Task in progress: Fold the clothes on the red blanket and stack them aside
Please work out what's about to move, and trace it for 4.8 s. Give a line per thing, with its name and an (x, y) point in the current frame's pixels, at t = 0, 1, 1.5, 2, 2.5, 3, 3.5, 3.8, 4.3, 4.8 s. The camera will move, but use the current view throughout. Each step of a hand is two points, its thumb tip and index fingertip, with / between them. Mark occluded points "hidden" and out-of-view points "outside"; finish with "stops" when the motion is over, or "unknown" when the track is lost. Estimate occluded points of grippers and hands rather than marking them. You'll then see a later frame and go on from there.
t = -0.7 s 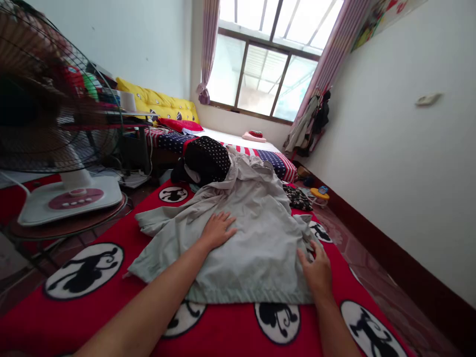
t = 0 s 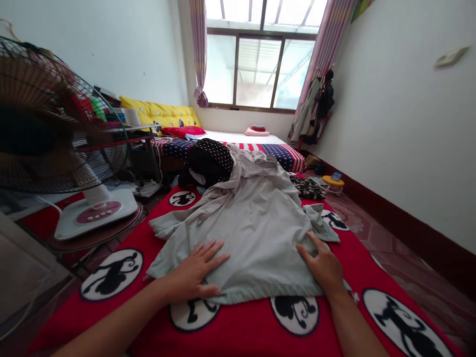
pale green long-sleeved shirt: (249, 238) (244, 238) (237, 231) (236, 253) (231, 256) (238, 270) (236, 217) (235, 221) (233, 251) (234, 249)
left hand: (218, 295)/(229, 258) (189, 240)/(189, 240) (217, 259)/(217, 228) (167, 313)/(192, 291) (157, 255)/(167, 239) (191, 240)/(196, 230) (239, 251)/(240, 227) (236, 258)/(240, 240) (230, 290)/(215, 295) (256, 256)/(265, 244)
right hand: (299, 245)/(307, 233) (291, 252)/(291, 237) (184, 316)/(179, 283) (255, 233)/(260, 204) (343, 226)/(338, 224) (364, 247)/(359, 245) (315, 231)/(323, 221) (289, 273)/(282, 253) (322, 278)/(324, 289) (295, 207)/(303, 202)

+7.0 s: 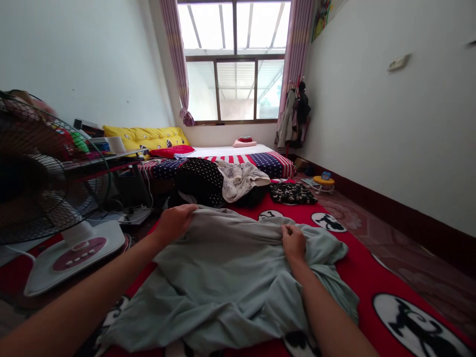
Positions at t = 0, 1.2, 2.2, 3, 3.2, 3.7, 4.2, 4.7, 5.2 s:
pale green long-sleeved shirt: (234, 273) (237, 277) (248, 266) (249, 263) (246, 262) (247, 259) (244, 266) stops
left hand: (193, 213)/(198, 208) (152, 298)/(168, 291) (231, 250)/(230, 235) (216, 266)/(214, 245) (178, 262)/(186, 255) (178, 269)/(173, 246) (129, 312)/(140, 303) (183, 230)/(176, 223) (186, 225)/(190, 218)
right hand: (284, 225)/(283, 226) (310, 202)/(307, 204) (282, 244)/(280, 230) (280, 242)/(280, 227) stops

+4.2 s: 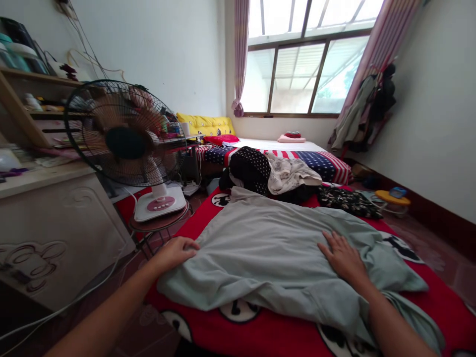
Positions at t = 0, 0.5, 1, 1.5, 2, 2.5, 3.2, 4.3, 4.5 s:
pale green long-sleeved shirt: (283, 253) (282, 254) (280, 255) (280, 254) (280, 254) (277, 252) (282, 269) (277, 264) (274, 260)
left hand: (195, 251)/(200, 248) (230, 207)/(225, 200) (234, 203)/(237, 199) (280, 244)/(280, 229) (282, 246)/(280, 229) unknown
right hand: (321, 243)/(324, 232) (321, 242)/(324, 232) (321, 242)/(324, 232) (350, 241)/(343, 235) (430, 315)/(422, 309) (370, 283)/(370, 276) (461, 337)/(451, 330) (325, 217)/(329, 206) (324, 210)/(328, 211)

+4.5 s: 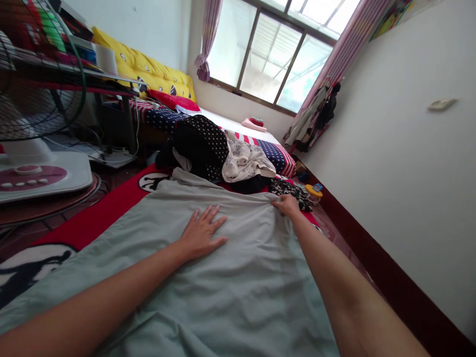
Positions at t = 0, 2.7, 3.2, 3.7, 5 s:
pale green long-sleeved shirt: (216, 258) (213, 263) (211, 261) (218, 240) (237, 236)
left hand: (227, 237)/(227, 217) (45, 321)/(103, 293) unknown
right hand: (273, 203)/(276, 204) (311, 258)/(306, 254) (287, 247)/(293, 245) (348, 196)/(346, 193) (314, 262)/(317, 267)

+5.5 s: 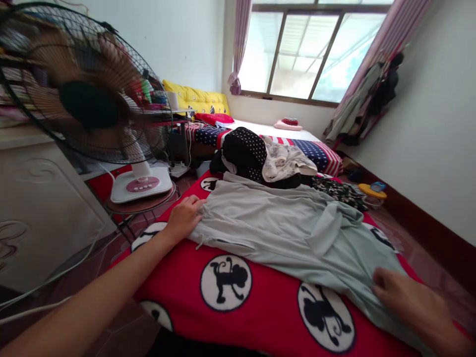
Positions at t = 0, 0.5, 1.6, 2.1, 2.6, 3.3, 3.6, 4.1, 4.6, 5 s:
pale green long-sleeved shirt: (283, 228) (274, 228) (272, 220) (273, 224) (273, 222) (274, 225) (274, 226) (275, 230) (281, 225) (274, 230)
left hand: (204, 213)/(208, 202) (247, 248)/(255, 232) (312, 241)/(305, 221) (312, 233)/(318, 234) (311, 233)/(319, 235) (313, 238)/(325, 232) (312, 235)/(324, 234) (316, 235)/(325, 238) (261, 197)/(268, 201) (272, 233)/(270, 225)
right hand: (370, 277)/(374, 281) (302, 278)/(301, 252) (392, 299)/(386, 302) (387, 286)/(383, 284) unknown

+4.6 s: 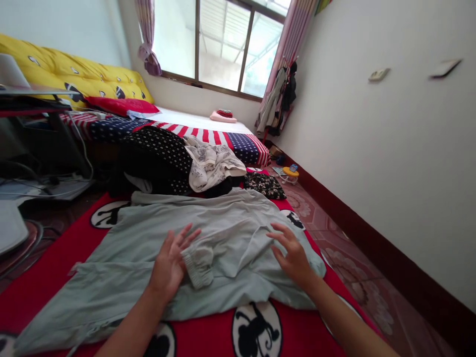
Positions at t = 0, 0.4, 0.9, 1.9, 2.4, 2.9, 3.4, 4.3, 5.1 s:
pale green long-sleeved shirt: (208, 253) (207, 254) (211, 258) (201, 255) (207, 253) (205, 250) (209, 248) (216, 243) (203, 249)
left hand: (177, 229)/(193, 224) (199, 268)/(199, 252) (198, 186)/(199, 179) (135, 264)/(136, 245) (191, 242)/(194, 232) (249, 235)/(250, 236) (246, 230)/(248, 228) (172, 279)/(180, 249) (202, 267)/(208, 249)
right hand: (275, 248)/(265, 237) (274, 242)/(266, 224) (287, 233)/(287, 233) (278, 257)/(273, 251) (285, 260)/(277, 249) (280, 263)/(280, 255) (287, 266)/(288, 270) (230, 265)/(234, 241) (286, 260)/(284, 239)

